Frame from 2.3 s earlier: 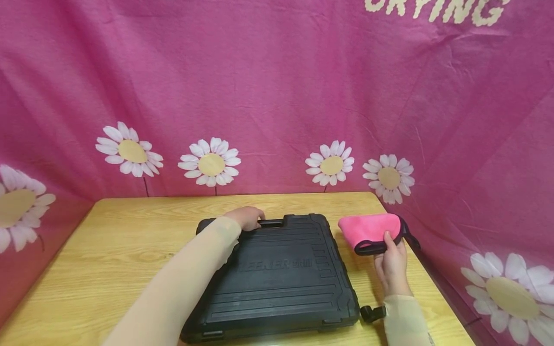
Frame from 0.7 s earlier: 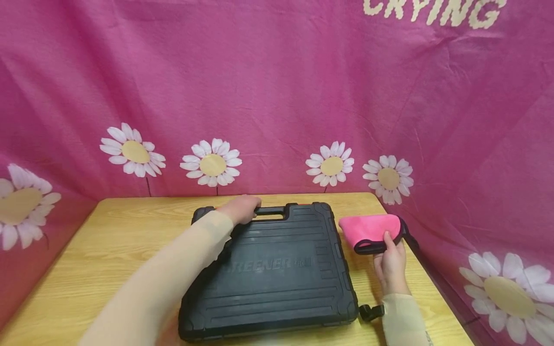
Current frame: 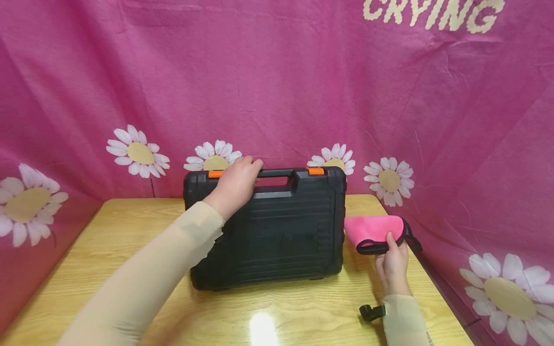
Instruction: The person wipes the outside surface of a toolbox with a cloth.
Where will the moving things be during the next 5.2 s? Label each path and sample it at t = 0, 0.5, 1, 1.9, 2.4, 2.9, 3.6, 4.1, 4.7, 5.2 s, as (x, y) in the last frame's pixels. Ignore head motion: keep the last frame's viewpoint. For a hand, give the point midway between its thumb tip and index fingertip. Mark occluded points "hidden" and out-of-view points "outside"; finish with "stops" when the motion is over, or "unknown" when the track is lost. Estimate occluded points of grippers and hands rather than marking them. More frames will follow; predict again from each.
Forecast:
black toolbox with orange latches: (267, 229) (268, 211) (268, 212) (266, 212) (267, 214) (267, 221) (264, 237) (266, 246) (267, 252) (267, 256)
left hand: (264, 177) (263, 172) (269, 179) (278, 183) (281, 193) (281, 213) (277, 259) (276, 281) (274, 290) (275, 297)

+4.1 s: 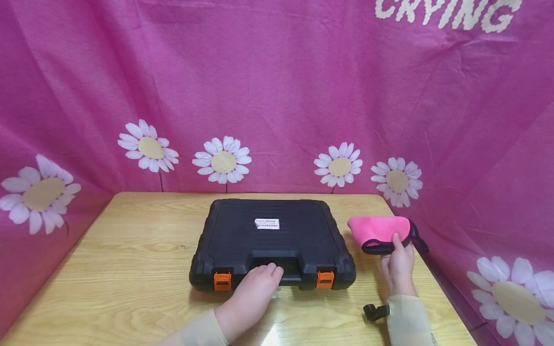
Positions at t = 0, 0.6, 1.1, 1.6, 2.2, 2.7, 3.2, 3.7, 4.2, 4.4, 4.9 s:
black toolbox with orange latches: (272, 242) (272, 248) (272, 253) stops
pink cloth with black trim: (382, 234) (381, 234) (381, 234) (382, 234) (381, 234) (380, 228) (343, 217) (293, 200) (265, 199) (257, 202) (243, 208)
left hand: (281, 277) (279, 286) (280, 293) (281, 297) (280, 280) (209, 223) (215, 232) stops
right hand: (399, 223) (396, 224) (396, 224) (397, 223) (396, 223) (394, 218) (355, 202) (301, 190) (270, 195) (255, 207) (236, 216)

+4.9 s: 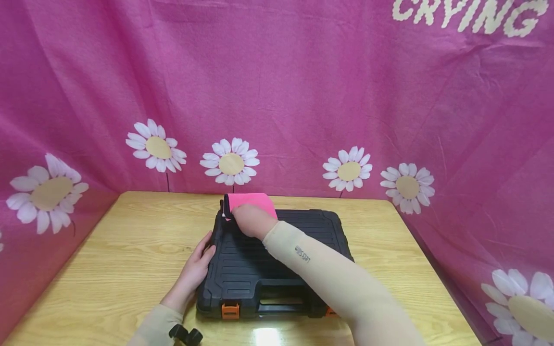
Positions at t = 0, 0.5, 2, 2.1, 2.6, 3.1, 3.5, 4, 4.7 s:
pink cloth with black trim: (250, 210) (250, 219) (256, 284) (256, 285) (255, 280) (253, 265) (252, 243) (257, 224) (262, 222)
right hand: (244, 219) (244, 234) (251, 302) (251, 302) (251, 295) (252, 280) (255, 262) (257, 237) unknown

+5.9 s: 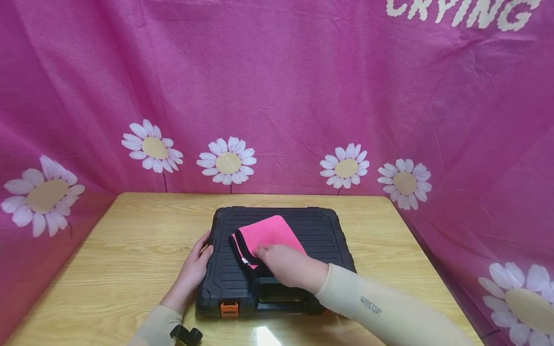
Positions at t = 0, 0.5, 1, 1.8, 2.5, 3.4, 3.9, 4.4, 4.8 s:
pink cloth with black trim: (267, 244) (271, 264) (271, 267) (277, 233) (290, 207) (296, 212) (297, 237) (305, 269) (309, 280)
right hand: (265, 255) (270, 274) (271, 278) (278, 245) (289, 216) (294, 222) (293, 245) (303, 278) (307, 292)

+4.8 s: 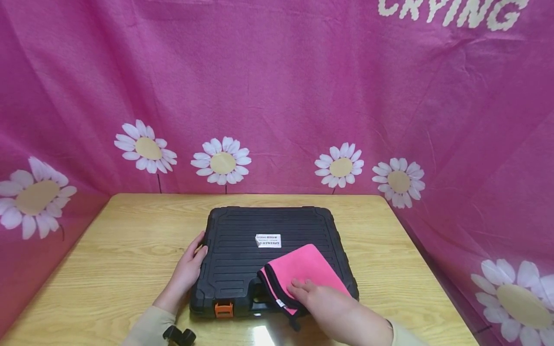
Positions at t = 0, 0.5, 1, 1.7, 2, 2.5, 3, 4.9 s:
pink cloth with black trim: (303, 280) (299, 265) (298, 240) (307, 210) (308, 205) (310, 205) (318, 216) hidden
right hand: (302, 291) (299, 276) (302, 249) (308, 217) (313, 210) (313, 212) (315, 225) unknown

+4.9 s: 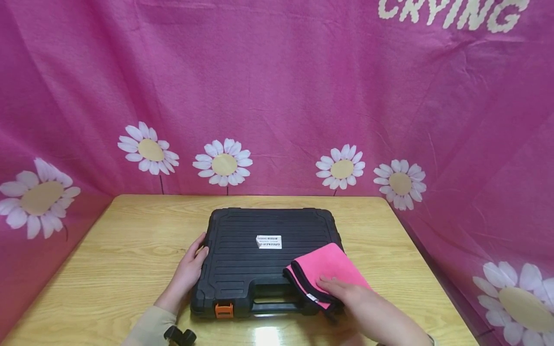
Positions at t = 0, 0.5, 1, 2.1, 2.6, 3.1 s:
pink cloth with black trim: hidden (345, 255) (376, 237) (365, 238) (370, 246) hidden

